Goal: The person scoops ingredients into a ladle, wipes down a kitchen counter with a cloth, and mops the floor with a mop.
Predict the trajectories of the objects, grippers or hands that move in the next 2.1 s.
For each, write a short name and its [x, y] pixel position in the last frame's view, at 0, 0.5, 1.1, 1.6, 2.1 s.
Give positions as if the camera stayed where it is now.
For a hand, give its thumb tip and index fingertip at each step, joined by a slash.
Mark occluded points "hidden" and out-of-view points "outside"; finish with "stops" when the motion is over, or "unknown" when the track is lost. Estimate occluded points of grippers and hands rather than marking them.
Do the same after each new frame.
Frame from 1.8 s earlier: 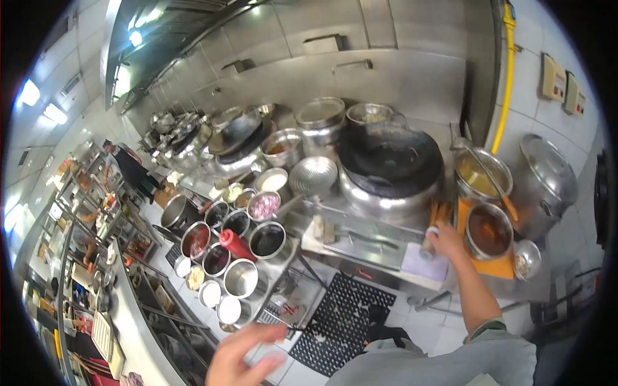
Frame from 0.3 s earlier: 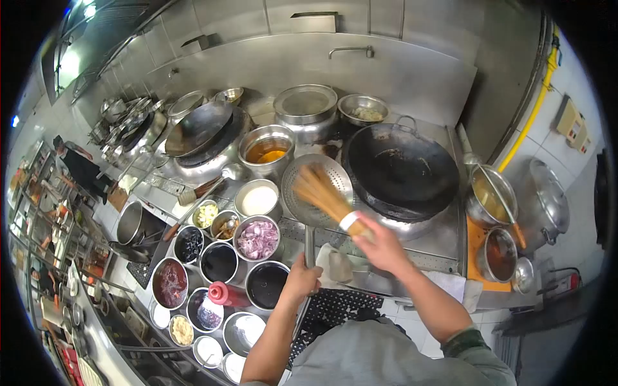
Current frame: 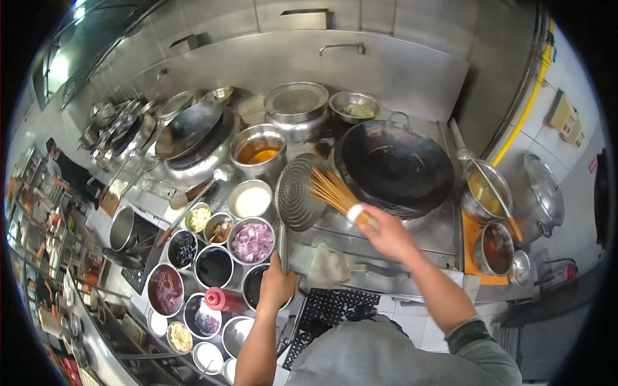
bamboo wok brush: [341, 198] [352, 235] [459, 247] [444, 243] [445, 247]
perforated steel skimmer: [299, 197] [309, 190] [317, 196] [333, 190] [341, 186]
left hand: [292, 273]/[276, 252] [303, 253]/[299, 246] [301, 245]/[302, 248] [313, 258]/[297, 236] [328, 275]/[315, 255]
right hand: [363, 231]/[364, 213] [376, 252]/[373, 242] [472, 253]/[475, 253] [447, 262]/[453, 255] [509, 224]/[512, 221]

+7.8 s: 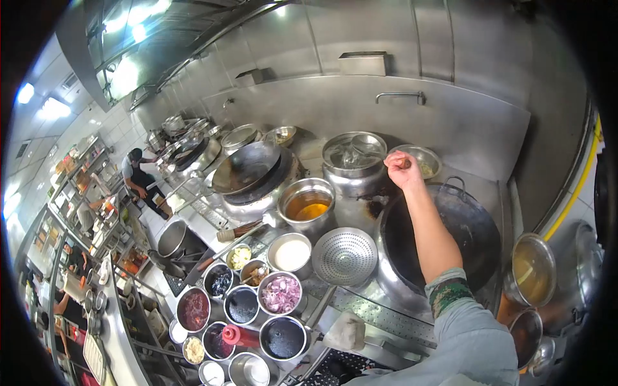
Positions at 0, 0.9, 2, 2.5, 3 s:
long steel ladle with wooden handle: hidden [532, 220] [541, 273] stops

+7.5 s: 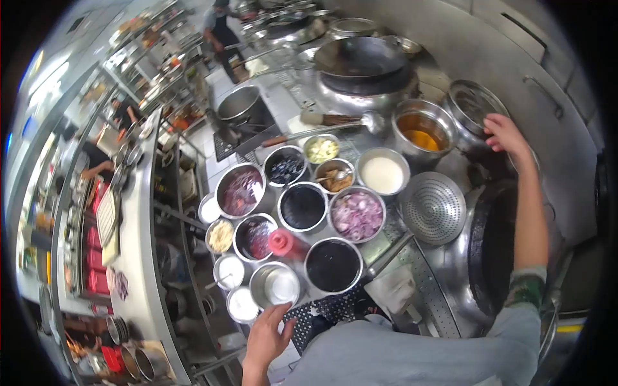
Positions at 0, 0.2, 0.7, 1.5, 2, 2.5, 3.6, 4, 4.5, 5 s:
long steel ladle with wooden handle: [537, 351] [537, 351] [537, 351] [537, 351] [537, 351] [537, 351] [535, 348] [547, 352] [336, 375] [152, 356]
small steel spoon: hidden hidden hidden hidden hidden [336, 325] outside outside outside [282, 342]
left hand: [294, 320]/[289, 306] [277, 333]/[272, 318] [230, 366]/[223, 355] [262, 385]/[257, 373] [247, 383]/[241, 371] outside/[239, 378] outside unknown
right hand: [486, 120]/[487, 117] [504, 169]/[498, 146] [311, 341]/[309, 330] [332, 280]/[327, 279] [332, 281]/[329, 279] [335, 337]/[336, 326] outside outside outside [299, 362]/[301, 353]

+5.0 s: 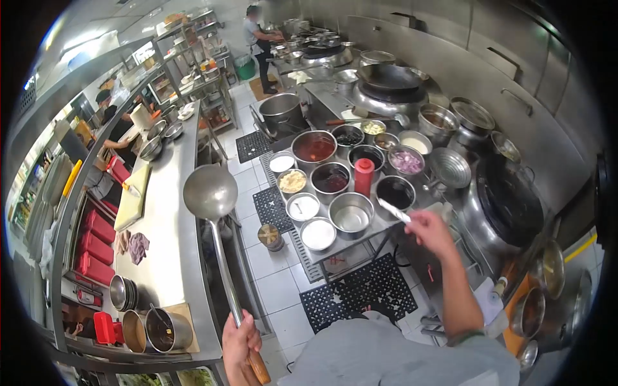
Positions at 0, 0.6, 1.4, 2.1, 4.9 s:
long steel ladle with wooden handle: [225, 270] [250, 226] [288, 176] [289, 168] [334, 159]
small steel spoon: [394, 210] [317, 143] [314, 124] [318, 145] hidden
left hand: [251, 316]/[247, 318] [289, 258]/[283, 262] [302, 180]/[301, 188] [300, 166]/[301, 174] [315, 224]/[323, 221]
right hand: [410, 224]/[408, 220] [323, 140]/[329, 144] [322, 123]/[323, 123] [323, 139]/[329, 140] [486, 127]/[486, 130]

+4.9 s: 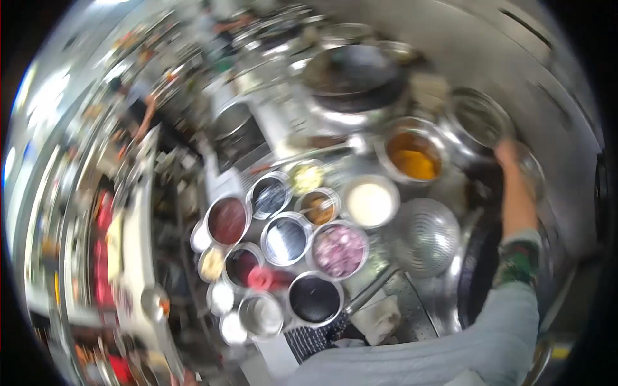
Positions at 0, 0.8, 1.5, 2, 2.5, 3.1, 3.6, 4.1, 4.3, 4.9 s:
long steel ladle with wooden handle: [168, 343] outside outside outside outside [511, 165] [536, 171] [555, 177] [535, 165] [502, 167]
small steel spoon: hidden [345, 352] [329, 317] hidden hidden hidden hidden hidden hidden hidden
left hand: [172, 382]/[183, 375] outside outside outside outside outside/[272, 374] unknown
right hand: [500, 146]/[500, 149] [354, 370]/[352, 347] [332, 327]/[334, 319] [291, 373]/[292, 370] outside [502, 186]/[505, 191] unknown

